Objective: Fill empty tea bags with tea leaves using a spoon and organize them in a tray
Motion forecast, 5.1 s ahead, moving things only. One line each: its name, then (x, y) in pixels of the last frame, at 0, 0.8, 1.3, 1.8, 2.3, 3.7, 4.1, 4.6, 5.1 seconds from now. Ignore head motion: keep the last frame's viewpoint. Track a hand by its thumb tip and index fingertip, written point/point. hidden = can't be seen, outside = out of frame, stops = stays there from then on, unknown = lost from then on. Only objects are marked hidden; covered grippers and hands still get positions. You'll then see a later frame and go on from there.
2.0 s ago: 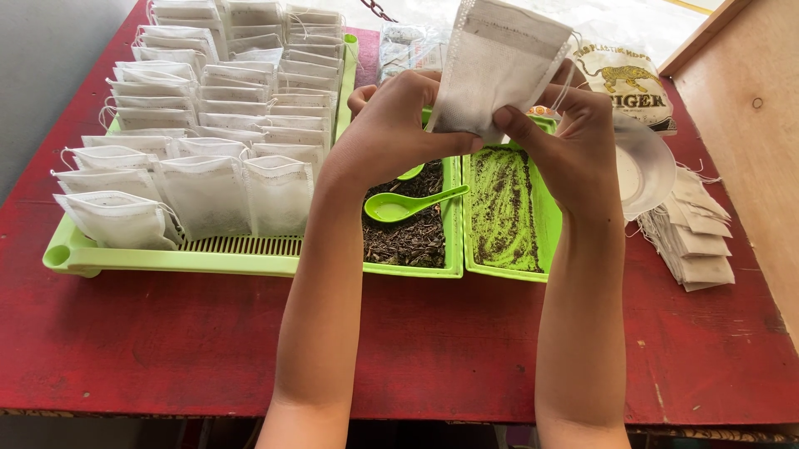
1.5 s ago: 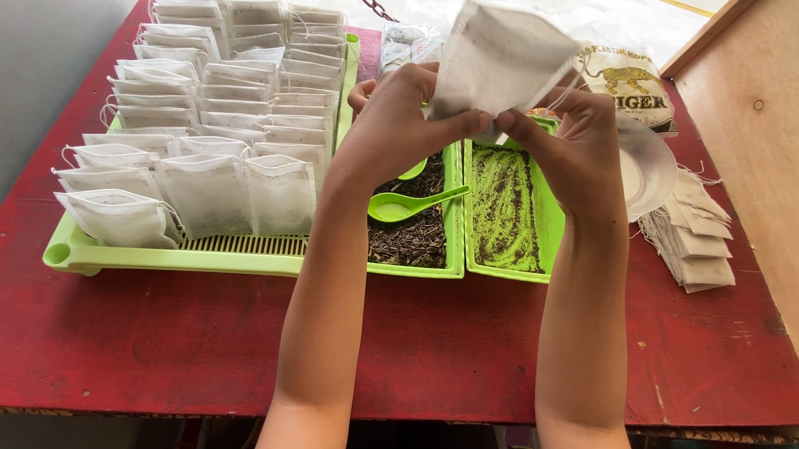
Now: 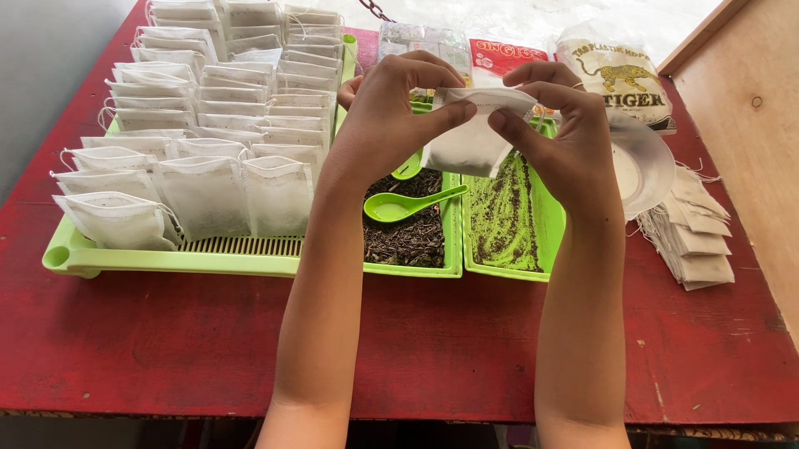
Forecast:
filled white drawstring tea bag: (472, 132) (457, 118) (482, 103) (471, 114) (459, 108) (663, 133) (648, 141) (643, 133) (641, 134)
left hand: (477, 109)/(470, 99) (465, 105)/(455, 104) (452, 52)/(446, 117) (467, 95)/(460, 112) (427, 78)/(432, 90) (639, 100)/(636, 115) (624, 109)/(625, 122) (617, 119)/(619, 102) (601, 115)/(608, 114)
right hand: (491, 115)/(495, 108) (501, 96)/(483, 82) (496, 97)/(495, 90) (501, 100)/(501, 88) (498, 100)/(501, 100) (697, 138)/(702, 135) (678, 144)/(680, 144) (686, 147)/(686, 141) (681, 148)/(678, 143)

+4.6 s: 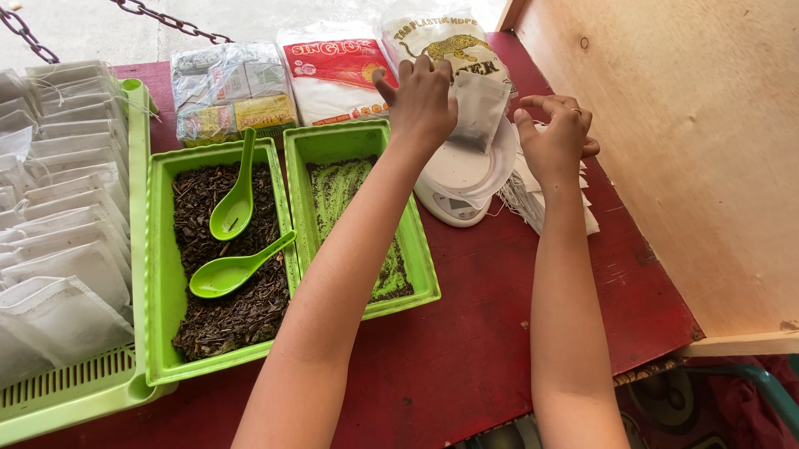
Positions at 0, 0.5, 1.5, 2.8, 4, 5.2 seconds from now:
filled white drawstring tea bag: (478, 110) (477, 110) (483, 110) (53, 235) (1, 352) hidden
left hand: (450, 102)/(446, 82) (433, 100)/(443, 96) (458, 96)/(455, 95) outside outside (525, 156)/(539, 160)
right hand: (518, 116)/(517, 108) (513, 118)/(511, 113) (506, 108)/(511, 105) (80, 229)/(105, 214) outside/(9, 311) (568, 163)/(564, 163)

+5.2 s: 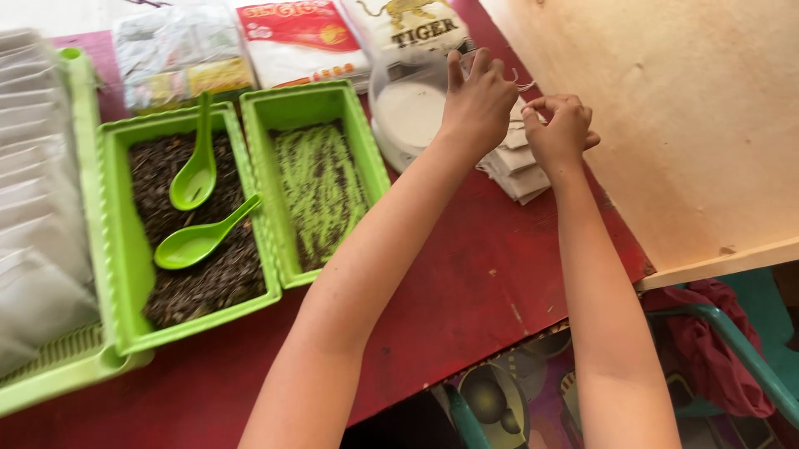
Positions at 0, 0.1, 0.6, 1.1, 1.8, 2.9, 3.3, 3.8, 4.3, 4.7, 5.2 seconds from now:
empty white drawstring tea bag: (516, 125) (522, 124) (522, 120) (533, 113) (372, 47) (210, 135) (214, 163) (210, 179) (225, 170) (229, 179) (202, 179)
left hand: (488, 105)/(501, 109) (491, 113)/(508, 105) (504, 119)/(505, 108) (506, 100)/(518, 91) (352, 9)/(342, 56) (180, 120)/(167, 110) (167, 133)/(175, 143) (175, 136)/(188, 147) (213, 161)/(192, 131) (206, 150)/(199, 153) (186, 145)/(187, 144)
right hand: (528, 112)/(525, 112) (532, 115)/(530, 115) (519, 107)/(522, 123) (535, 101)/(538, 109) (401, 32)/(406, 34) (235, 104)/(236, 92) (223, 134)/(236, 127) (219, 144)/(215, 143) (210, 141)/(216, 140) (201, 152)/(214, 147) (203, 161)/(197, 147)

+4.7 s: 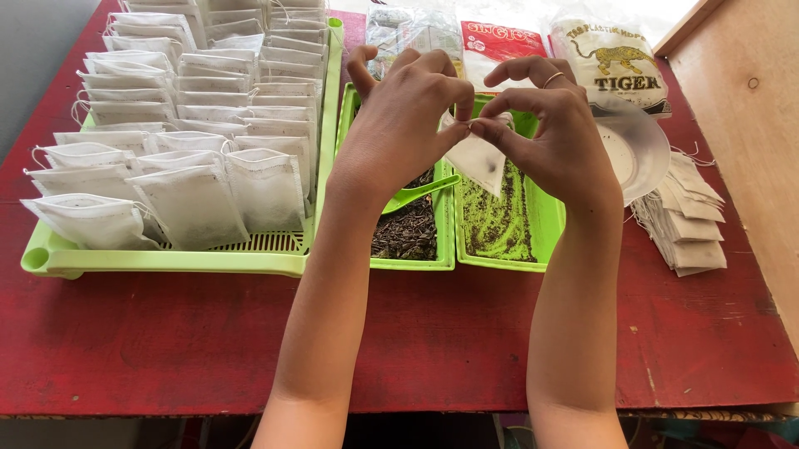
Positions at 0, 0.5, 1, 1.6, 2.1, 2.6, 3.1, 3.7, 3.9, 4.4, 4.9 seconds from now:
empty white drawstring tea bag: (477, 155) (455, 148) (456, 136) (462, 136) (461, 137) (467, 135) (477, 125) (480, 128) (465, 127) (460, 133) (460, 118)
left hand: (471, 126)/(465, 126) (454, 117)/(457, 116) (469, 118)/(459, 116) (453, 111)/(452, 114) (462, 111)/(455, 111) (476, 110)/(466, 109) (469, 127)/(450, 98) (434, 190)/(422, 116) (493, 189)/(475, 93) (484, 161)/(472, 91) (438, 161)/(440, 151)
right hand: (469, 126)/(479, 125) (471, 134)/(468, 121) (473, 115)/(480, 108) (482, 124)/(477, 101) (481, 112)/(487, 109) (479, 113)/(490, 108) (498, 98)/(509, 95) (515, 91)/(528, 89) (486, 111)/(496, 96) (486, 98)/(491, 97) (488, 104)/(497, 100)

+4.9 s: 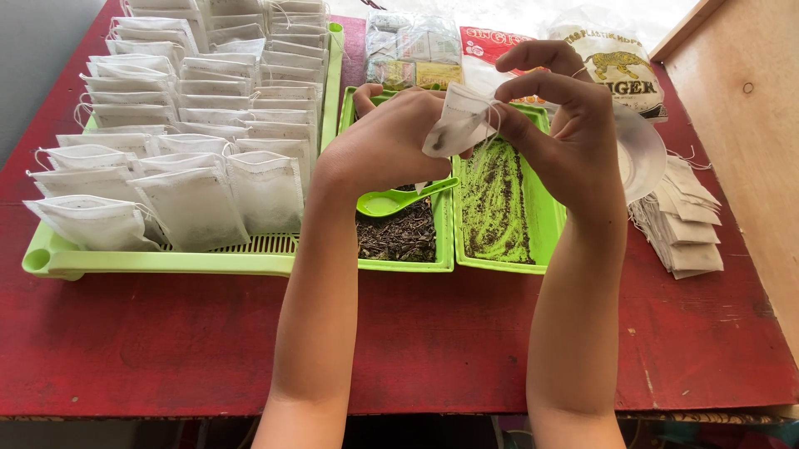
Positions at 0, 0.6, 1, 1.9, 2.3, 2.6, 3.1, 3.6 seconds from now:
empty white drawstring tea bag: (459, 121) (434, 112) (395, 115) (397, 115) (384, 116) (387, 118) (388, 130) (381, 136)
green plastic soup spoon: (399, 200) (399, 200) (399, 200) (374, 190) (397, 167) (402, 185) (415, 172) (464, 126)
left hand: (437, 163)/(440, 153) (434, 155)/(429, 111) (394, 159)/(388, 119) (403, 152)/(388, 127) (375, 144)/(372, 132) (372, 150)/(372, 136) (367, 159)/(369, 147) (365, 171)/(357, 156)
right hand: (487, 107)/(496, 103) (478, 119)/(479, 88) (436, 193)/(430, 177) (398, 173)/(391, 164) (409, 149)/(425, 144) (410, 167)/(420, 164) (436, 138)/(445, 132) (527, 80)/(530, 85)

